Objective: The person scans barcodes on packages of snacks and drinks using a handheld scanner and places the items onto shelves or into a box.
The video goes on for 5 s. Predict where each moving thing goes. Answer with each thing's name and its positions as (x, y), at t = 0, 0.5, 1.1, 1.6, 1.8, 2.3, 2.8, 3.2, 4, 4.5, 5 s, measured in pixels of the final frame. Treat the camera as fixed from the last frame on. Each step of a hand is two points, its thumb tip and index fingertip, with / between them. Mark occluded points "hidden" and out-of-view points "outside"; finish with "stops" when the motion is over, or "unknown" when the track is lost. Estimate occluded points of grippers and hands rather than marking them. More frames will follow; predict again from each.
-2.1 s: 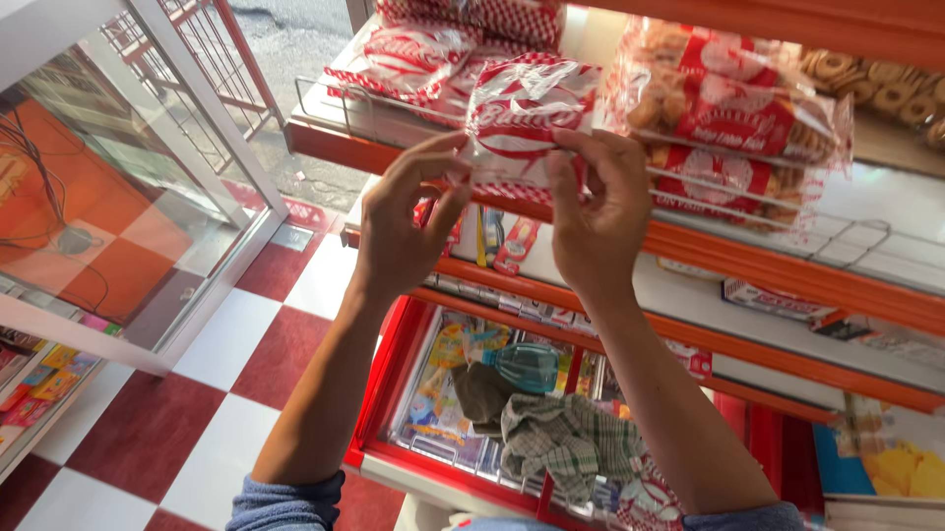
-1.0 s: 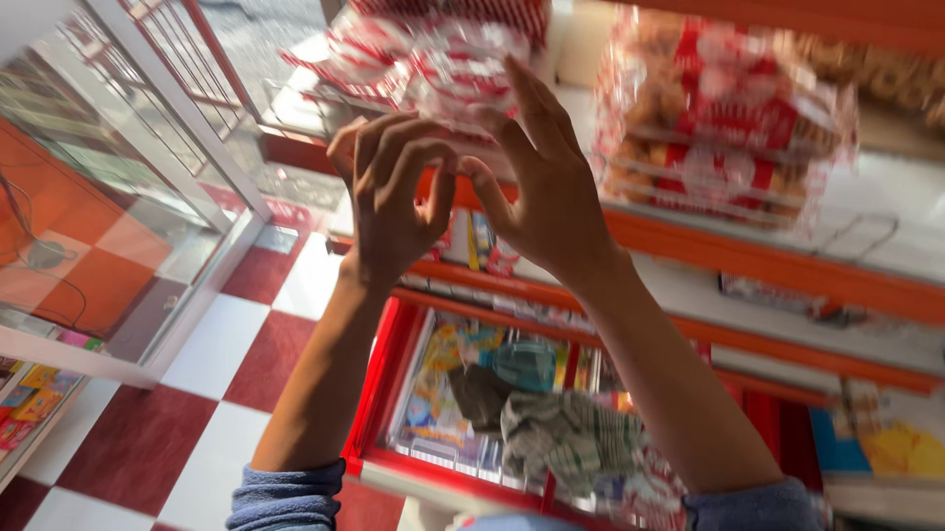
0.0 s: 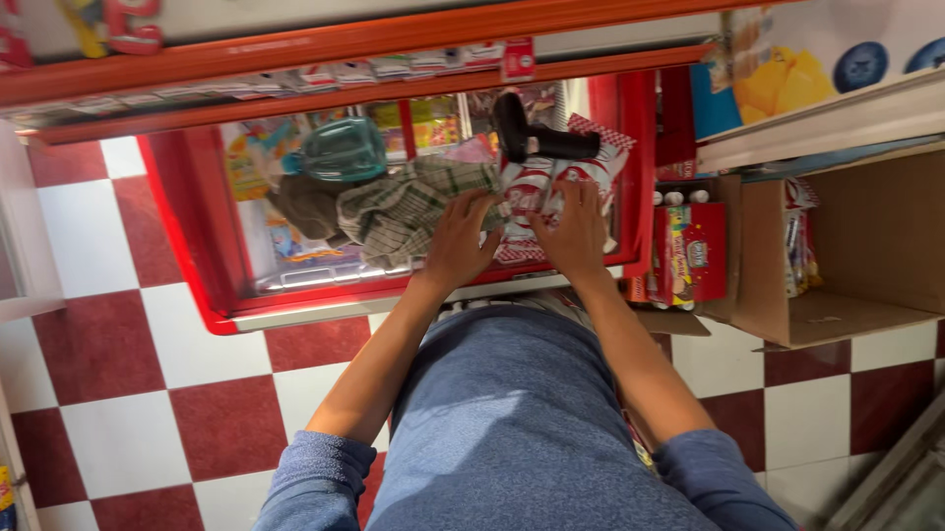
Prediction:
red and white Baliko snack packet: (526, 195) (516, 204) (524, 209) (446, 184) (306, 184) outside hidden hidden hidden hidden hidden
red and white Baliko snack packet: (586, 170) (584, 178) (618, 208) (553, 159) (414, 158) hidden hidden hidden hidden hidden hidden
red and white Baliko snack packet: (520, 243) (520, 243) (520, 243) (520, 243) (520, 243) (520, 243) (520, 243) hidden hidden (547, 207) (563, 189)
left hand: (499, 233)/(497, 200) (514, 218)/(482, 201) (516, 212)/(497, 212) (423, 205)/(403, 187) (328, 244)/(272, 201) outside unknown
right hand: (531, 215)/(556, 185) (551, 207)/(574, 177) (611, 217)/(624, 196) (568, 177)/(574, 131) (460, 212)/(468, 135) outside unknown

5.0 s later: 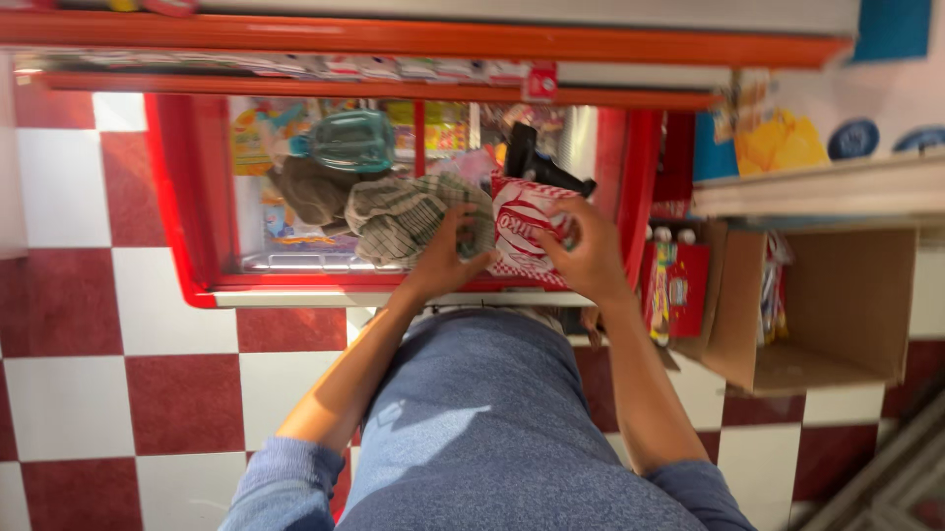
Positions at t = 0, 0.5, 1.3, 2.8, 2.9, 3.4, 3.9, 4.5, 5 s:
red and white Baliko snack packet: (530, 230) (97, 132) hidden hidden hidden hidden hidden hidden hidden
red and white Baliko snack packet: (773, 252) (773, 252) (773, 252) (773, 252) (773, 252) (773, 252) (773, 252) (583, 364) (598, 396)
left hand: (494, 258)/(473, 213) (217, 218)/(218, 193) unknown
right hand: (538, 235)/(553, 215) (253, 217)/(218, 139) unknown

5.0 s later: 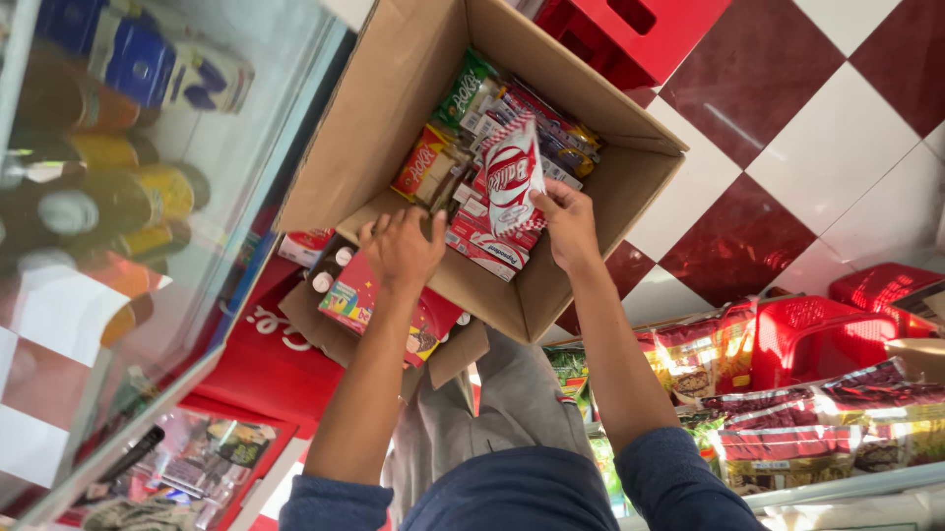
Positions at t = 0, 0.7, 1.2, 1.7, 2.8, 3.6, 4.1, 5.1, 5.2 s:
red and white Baliko snack packet: (512, 177) (426, 219) (433, 202) (440, 189) (393, 309) outside outside outside outside
bunch of toothbrush packs: (555, 165) (517, 146) (526, 147) (530, 145) (533, 205) (132, 325) outside outside outside
left hand: (438, 211)/(422, 218) (454, 219)/(409, 175) (466, 222)/(425, 179) (475, 220)/(439, 183) (454, 220)/(450, 205) (179, 385)/(191, 354) (106, 470)/(104, 437) outside outside
right hand: (531, 190)/(527, 181) (510, 166)/(533, 133) (530, 187)/(547, 154) (538, 169)/(555, 142) (542, 233)/(542, 205) (222, 333)/(200, 291) (30, 337)/outside outside outside

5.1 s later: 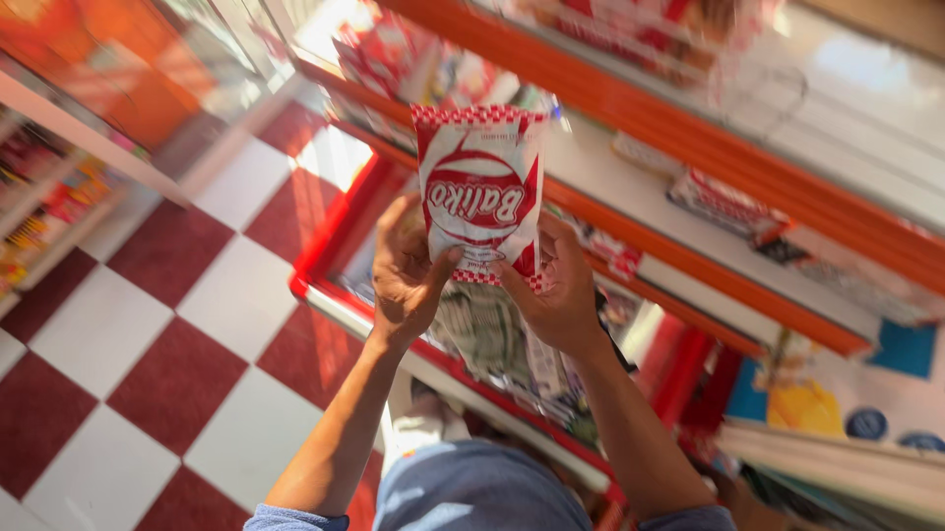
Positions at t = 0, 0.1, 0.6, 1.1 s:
red and white Baliko snack packet: (478, 193) (452, 137) outside outside
left hand: (457, 253)/(418, 199) (421, 206)/(373, 159) outside outside
right hand: (497, 266)/(523, 216) (467, 224)/(508, 153) outside outside

